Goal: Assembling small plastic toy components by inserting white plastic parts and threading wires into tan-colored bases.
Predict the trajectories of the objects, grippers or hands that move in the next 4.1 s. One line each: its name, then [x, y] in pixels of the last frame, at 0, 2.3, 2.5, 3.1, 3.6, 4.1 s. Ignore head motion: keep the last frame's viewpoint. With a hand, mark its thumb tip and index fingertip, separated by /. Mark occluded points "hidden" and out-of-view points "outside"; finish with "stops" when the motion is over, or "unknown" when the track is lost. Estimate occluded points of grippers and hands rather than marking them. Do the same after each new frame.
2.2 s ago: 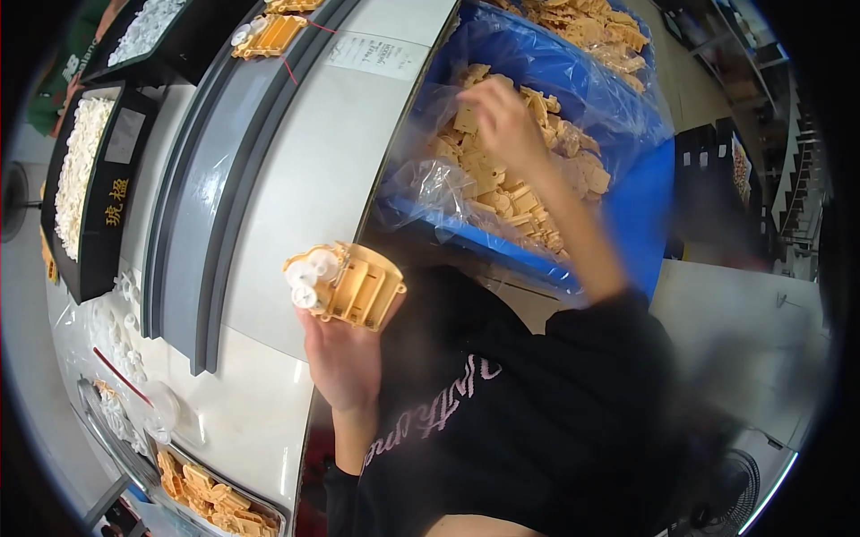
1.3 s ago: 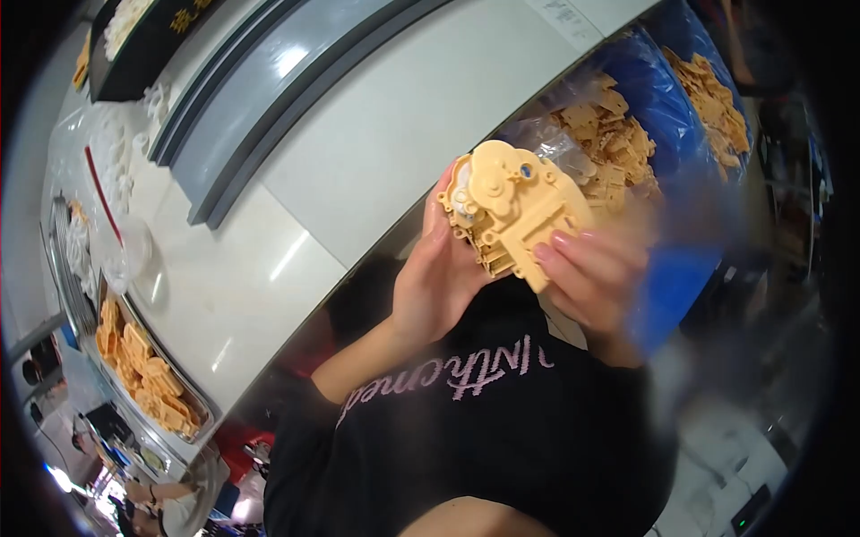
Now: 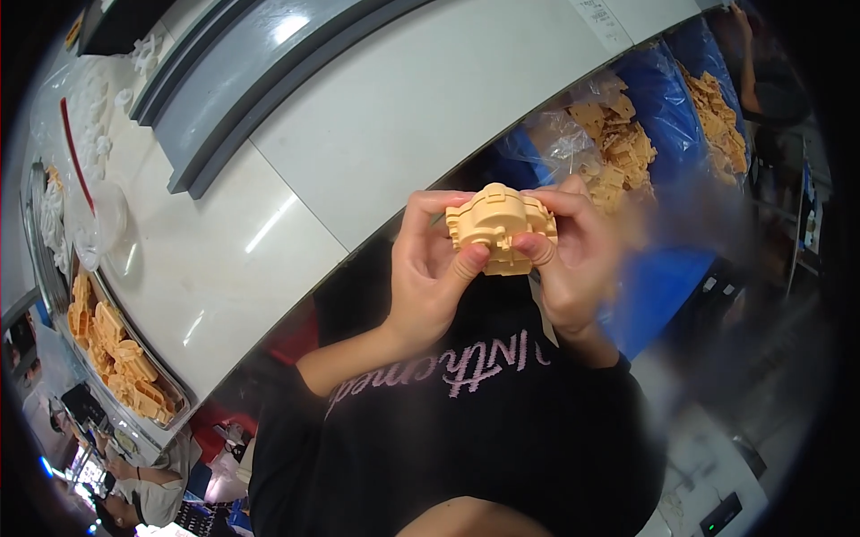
tan toy base with white gears: [501, 201] [481, 220] [468, 214] [476, 211] [431, 199] [85, 360]
tan plastic gearbox cover: [501, 236] [483, 256] [471, 250] [497, 224] [445, 220] [88, 356]
left hand: [484, 249]/[464, 202] [470, 291]/[449, 220] [462, 302]/[430, 209] [490, 293]/[425, 178] [422, 258]/[389, 215] [82, 360]/[75, 358]
right hand: [512, 238]/[524, 196] [493, 261]/[512, 214] [482, 257]/[497, 209] [515, 222]/[499, 176] [488, 210]/[476, 170] [562, 145]/[551, 120]

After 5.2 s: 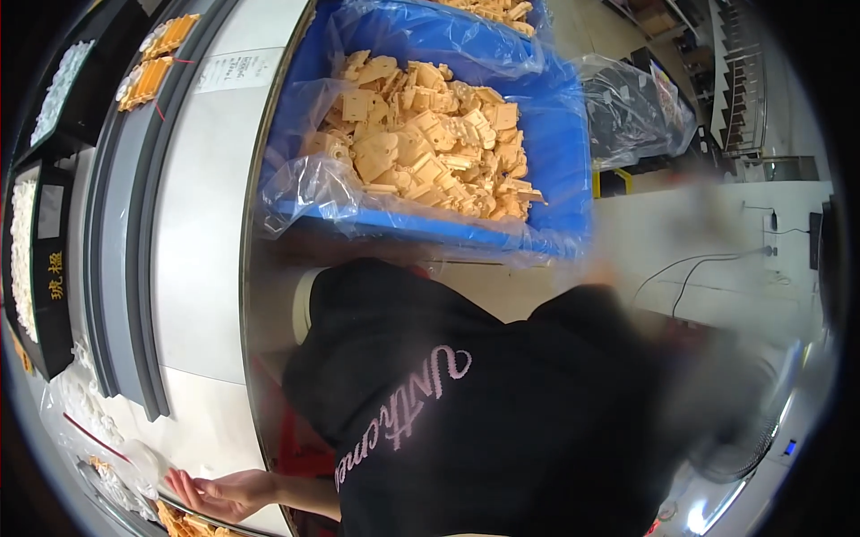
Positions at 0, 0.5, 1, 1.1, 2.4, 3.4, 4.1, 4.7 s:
tan toy base with white gears: [145, 83] [145, 83] [145, 83] [145, 83] [174, 226] [321, 261] [308, 276] [293, 270]
tan plastic gearbox cover: hidden hidden hidden hidden hidden [444, 128] [329, 265] [328, 282]
left hand: [193, 470]/[165, 448] [217, 439]/[188, 410] [244, 399]/[231, 376] [243, 389]/[236, 368] [174, 327]/[189, 249] [272, 294]/[276, 239] [300, 289]/[296, 240] [329, 305]/[292, 259]
right hand: [649, 354]/[643, 361] [674, 178]/[678, 171] [639, 185]/[635, 187] [669, 111]/[671, 112] [230, 232]/[213, 227] [456, 125]/[450, 74] [348, 239]/[291, 217] [333, 272]/[313, 244]

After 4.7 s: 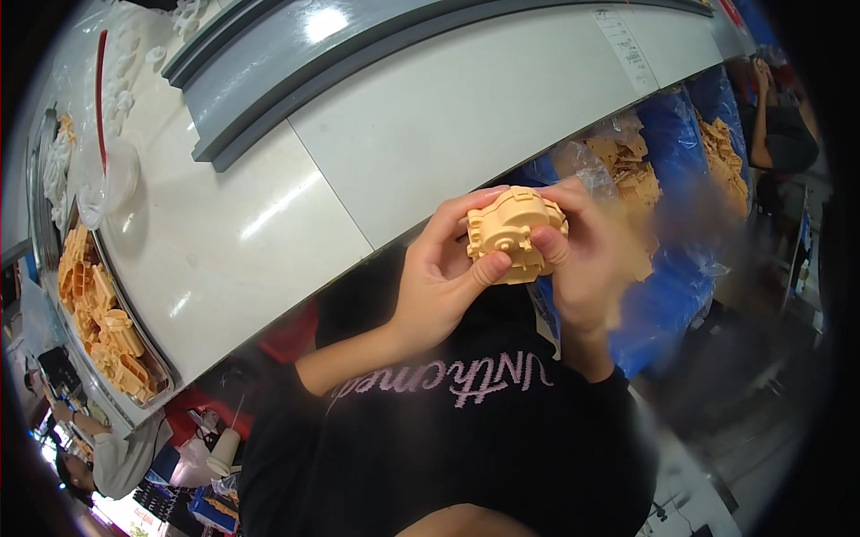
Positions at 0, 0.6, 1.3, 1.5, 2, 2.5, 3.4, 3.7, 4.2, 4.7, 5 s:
tan toy base with white gears: [511, 205] [493, 212] [486, 230] [484, 244] [483, 251] [476, 221] [466, 276] [461, 191] [295, 237] [86, 311] hidden
tan plastic gearbox cover: [516, 239] [488, 231] [482, 253] [482, 269] [482, 273] [475, 252] [465, 298] [484, 190] [309, 232] [89, 308] hidden
left hand: [508, 260]/[496, 190] [455, 231]/[432, 176] [457, 267]/[432, 200] [454, 296]/[432, 230] [464, 298]/[438, 232] [444, 264]/[427, 212] [467, 342]/[404, 267] [366, 227]/[397, 156] [303, 278]/[244, 227] [76, 320]/[77, 321] [80, 307]/[68, 304]
right hand: [526, 235]/[528, 198] [502, 236]/[519, 203] [497, 260]/[524, 229] [489, 280]/[513, 234] [484, 277]/[512, 246] [475, 252]/[492, 211] [487, 323]/[508, 253] [523, 189]/[491, 165] [428, 216]/[410, 167] [512, 114]/[504, 75] outside

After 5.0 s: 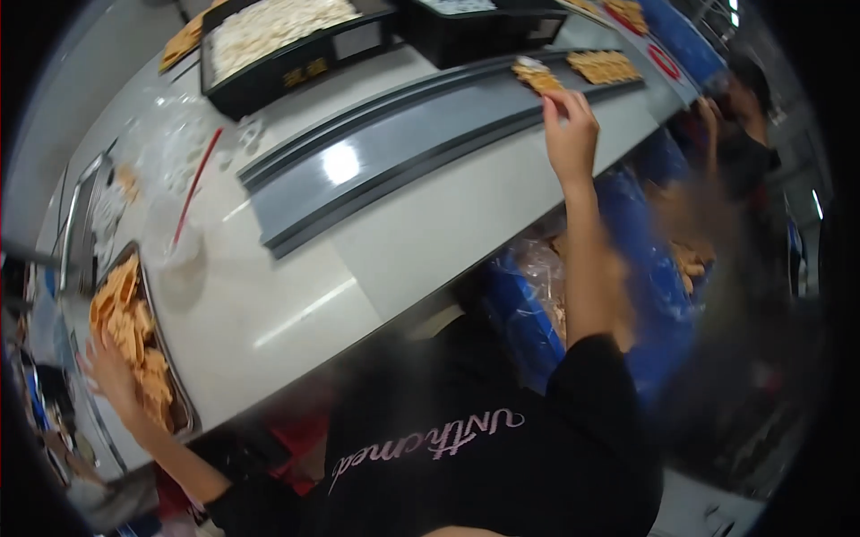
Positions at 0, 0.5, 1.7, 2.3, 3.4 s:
tan toy base with white gears: [537, 77] [541, 79] [499, 298] [478, 294] [487, 286]
tan plastic gearbox cover: hidden hidden [595, 284] [493, 315] [490, 316]
left hand: [108, 336]/[95, 329] [300, 310]/[306, 280] [465, 307]/[466, 271] [473, 312]/[477, 281] [480, 328]/[470, 300]
right hand: [548, 103]/[546, 97] [554, 86]/[552, 83] [596, 289]/[604, 270] [505, 318]/[510, 284] [498, 319]/[503, 294]

